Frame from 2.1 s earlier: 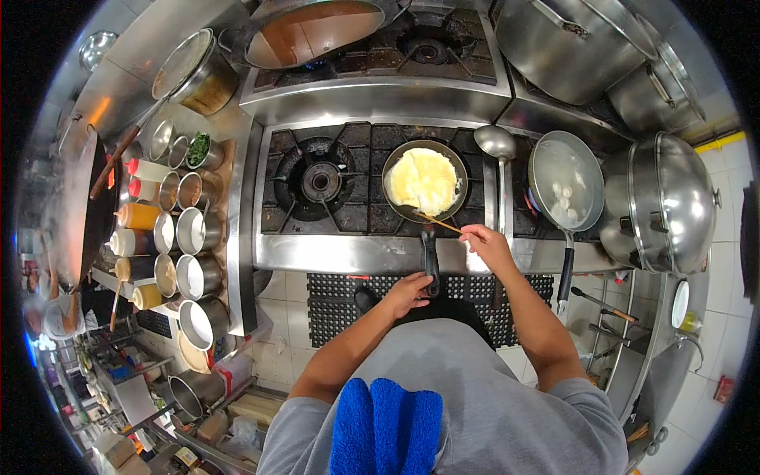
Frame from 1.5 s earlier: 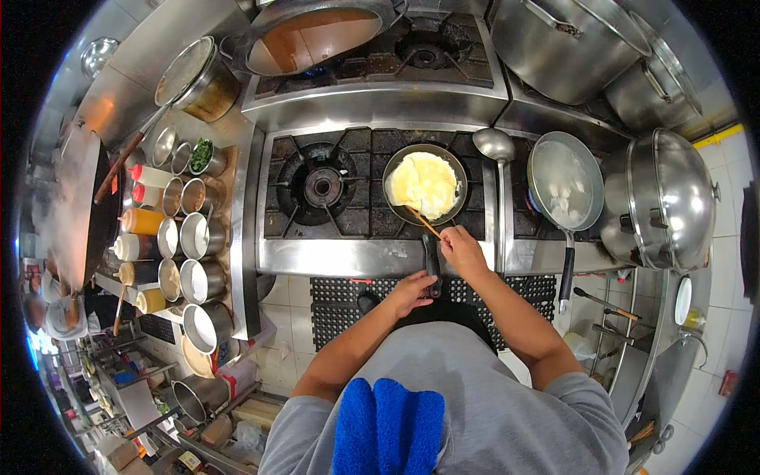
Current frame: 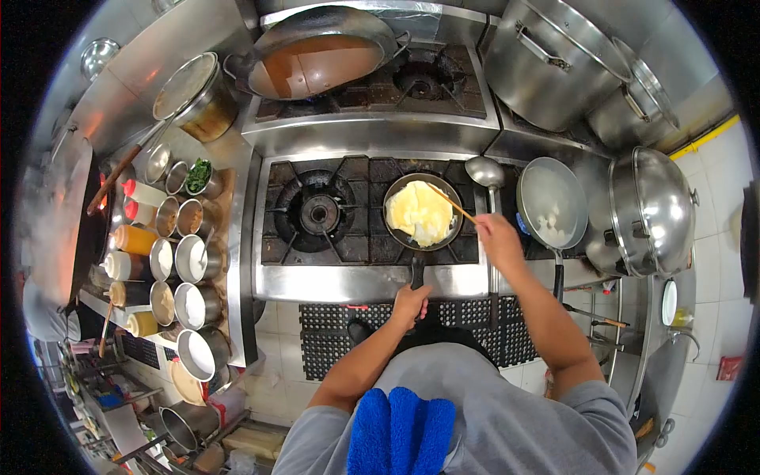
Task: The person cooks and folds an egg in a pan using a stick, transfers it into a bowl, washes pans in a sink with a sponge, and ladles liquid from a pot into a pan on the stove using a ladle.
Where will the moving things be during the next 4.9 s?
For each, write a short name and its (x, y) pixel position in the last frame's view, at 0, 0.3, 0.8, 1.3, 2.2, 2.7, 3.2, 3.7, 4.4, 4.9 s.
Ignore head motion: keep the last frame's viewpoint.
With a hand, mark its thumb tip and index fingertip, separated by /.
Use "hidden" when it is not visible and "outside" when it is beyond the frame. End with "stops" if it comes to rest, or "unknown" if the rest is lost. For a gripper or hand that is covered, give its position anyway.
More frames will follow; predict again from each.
black frying pan: (423, 213) (417, 223) (412, 234) (430, 248) (437, 260) (432, 263) (432, 261) (434, 263) (433, 261) (422, 254)
wooden stick: (451, 203) (470, 204) (456, 197) (451, 194) (437, 200) (471, 218) (480, 222) (480, 251) (469, 260) (474, 262)
yellow omelette: (419, 213) (415, 223) (412, 235) (429, 249) (439, 261) (434, 266) (436, 266) (434, 269) (431, 262) (422, 257)
left hand: (430, 289)/(425, 295) (405, 307)/(398, 314) (389, 331)/(381, 337) (387, 342)/(376, 350) stops
right hand: (477, 227)/(476, 222) (503, 216)/(501, 212) (491, 197)/(487, 196) (478, 178)/(473, 178) (455, 184)/(451, 187) (483, 188)/(482, 193) (495, 193)/(494, 197) (497, 236)/(491, 236) (490, 249)/(488, 246) (498, 253)/(501, 249)

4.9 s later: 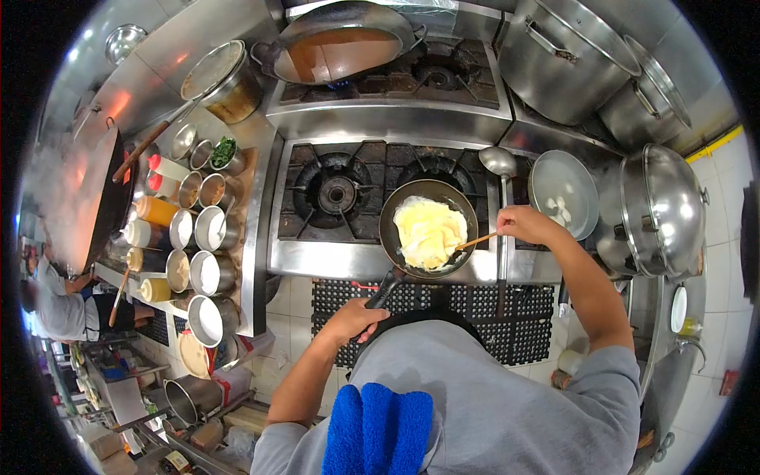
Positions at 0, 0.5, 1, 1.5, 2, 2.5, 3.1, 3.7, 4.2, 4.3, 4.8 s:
black frying pan: (429, 228) (425, 223) (423, 219) (413, 214) (420, 218) (414, 215) (412, 215) (409, 214) (423, 217) (428, 220) (437, 231)
wooden stick: (479, 240) (480, 230) (467, 212) (470, 213) (448, 227) (462, 238) (463, 209) (466, 205) (460, 177) (460, 178) (459, 200)
yellow omelette: (430, 233) (426, 228) (420, 221) (412, 215) (419, 217) (411, 214) (410, 213) (406, 212) (421, 213) (427, 217) (440, 233)
right hand: (502, 232)/(505, 229) (512, 222)/(516, 222) (496, 213)/(501, 210) (501, 205)/(506, 203) (478, 222)/(483, 220) (496, 221)/(498, 218) (491, 195)/(497, 194) (499, 190)/(503, 186) (499, 177)/(501, 175) (495, 170)/(497, 168) (475, 189)/(474, 187)

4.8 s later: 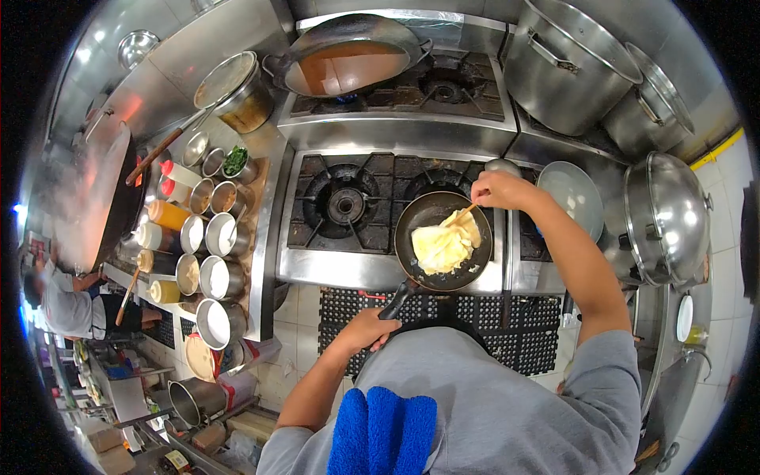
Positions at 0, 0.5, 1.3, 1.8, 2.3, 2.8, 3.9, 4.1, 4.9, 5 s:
black frying pan: (443, 241) (443, 246) (413, 211) (389, 224) (377, 249) (414, 254) (421, 264) (373, 250) (412, 232) (414, 192)
wooden stick: (465, 211) (463, 200) (475, 230) (496, 243) stops
yellow omelette: (445, 243) (448, 249) (419, 213) (395, 224) (384, 247) (418, 252) (415, 262) (378, 233) (413, 226) (416, 186)
left hand: (398, 325)/(388, 332) (397, 329)/(386, 337) (401, 294)/(393, 307) (383, 306)/(379, 313) (381, 340)/(376, 348) (445, 345)/(442, 345) (352, 405)/(349, 408) (357, 401)/(353, 404) (356, 399)/(352, 402) (352, 395)/(349, 396)
right hand: (480, 200)/(479, 199) (491, 177)/(493, 176) (483, 259)/(481, 257) (490, 267)/(491, 265) (491, 266)/(499, 261) (424, 336)/(419, 339) (452, 330)/(449, 334) (432, 323)/(429, 325) (440, 280)/(439, 293) (442, 258)/(442, 271)

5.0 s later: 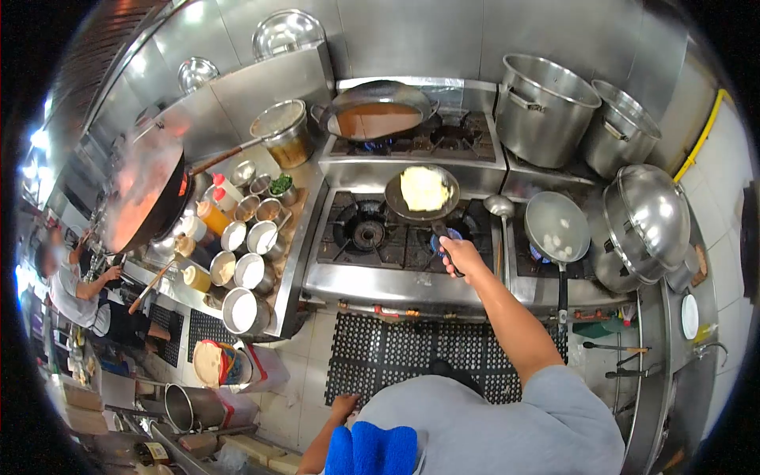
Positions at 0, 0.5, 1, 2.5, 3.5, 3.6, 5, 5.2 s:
black frying pan: (423, 194) (435, 233) (432, 248) (388, 264) (395, 269) (411, 260) (434, 248) (445, 192)
yellow omelette: (424, 189) (439, 243) (432, 252) (392, 255) (396, 261) (410, 252) (434, 242) (446, 185)
left hand: (360, 398)/(356, 401) (350, 426)/(342, 433) (362, 412)/(357, 421) (395, 333)/(398, 341) (415, 341)/(412, 344) (430, 336)/(429, 336) (358, 403)/(356, 409) (352, 390)/(352, 397)
right hand: (444, 242)/(444, 255) (453, 287)/(451, 298) (451, 300)/(451, 311) (449, 318)/(450, 314) (422, 321)/(416, 338) (411, 324)/(410, 333) (456, 288)/(454, 301) (463, 242)/(463, 256)

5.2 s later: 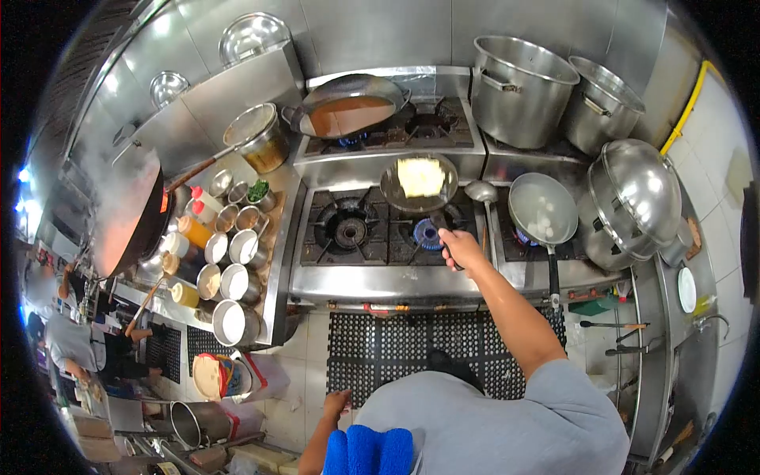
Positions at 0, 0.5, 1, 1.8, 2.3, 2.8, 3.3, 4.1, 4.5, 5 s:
black frying pan: (419, 184) (437, 230) (424, 188) (412, 232) (408, 231) (418, 233) (430, 218) stops
wooden stick: (483, 240) (483, 240) (483, 240) (483, 240) (483, 240) (483, 240) (483, 240) (474, 236) (427, 213) (442, 215)
yellow omelette: (420, 177) (440, 237) (428, 191) (418, 233) (416, 226) (422, 228) (430, 211) stops
left hand: (349, 391)/(349, 398) (355, 424)/(349, 432) (358, 402)/(352, 410) (361, 416)/(352, 425) (355, 422)/(349, 429) (348, 409)/(342, 418) (431, 299)/(430, 308) (441, 286)/(444, 291) stops
right hand: (443, 234)/(444, 249) (456, 282)/(456, 294) (445, 263)/(444, 272) (432, 283)/(430, 296) (430, 284)/(431, 296) (437, 289)/(438, 301) (443, 267)/(441, 280) (480, 266)/(484, 267) (444, 230)/(448, 231) (459, 232)/(462, 234)

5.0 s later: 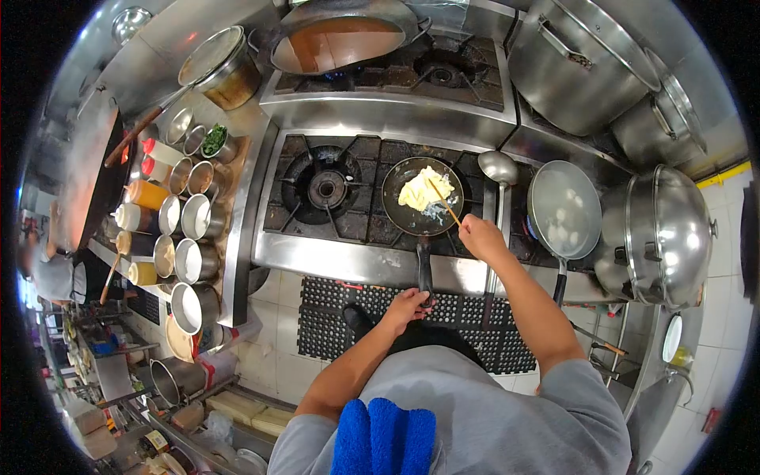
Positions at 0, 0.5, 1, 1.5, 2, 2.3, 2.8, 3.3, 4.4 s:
wooden stick: (444, 202) (440, 207) (433, 216) (454, 216) (448, 201) (450, 204) (443, 201) (447, 205) (445, 215)
right hand: (462, 230)/(466, 232) (460, 230)/(464, 231) (453, 236)/(457, 236) (476, 235)/(479, 236) (477, 223)/(478, 226) (478, 216)/(477, 219) (479, 218)/(477, 222) (475, 218)/(474, 222) (472, 232)/(472, 234)

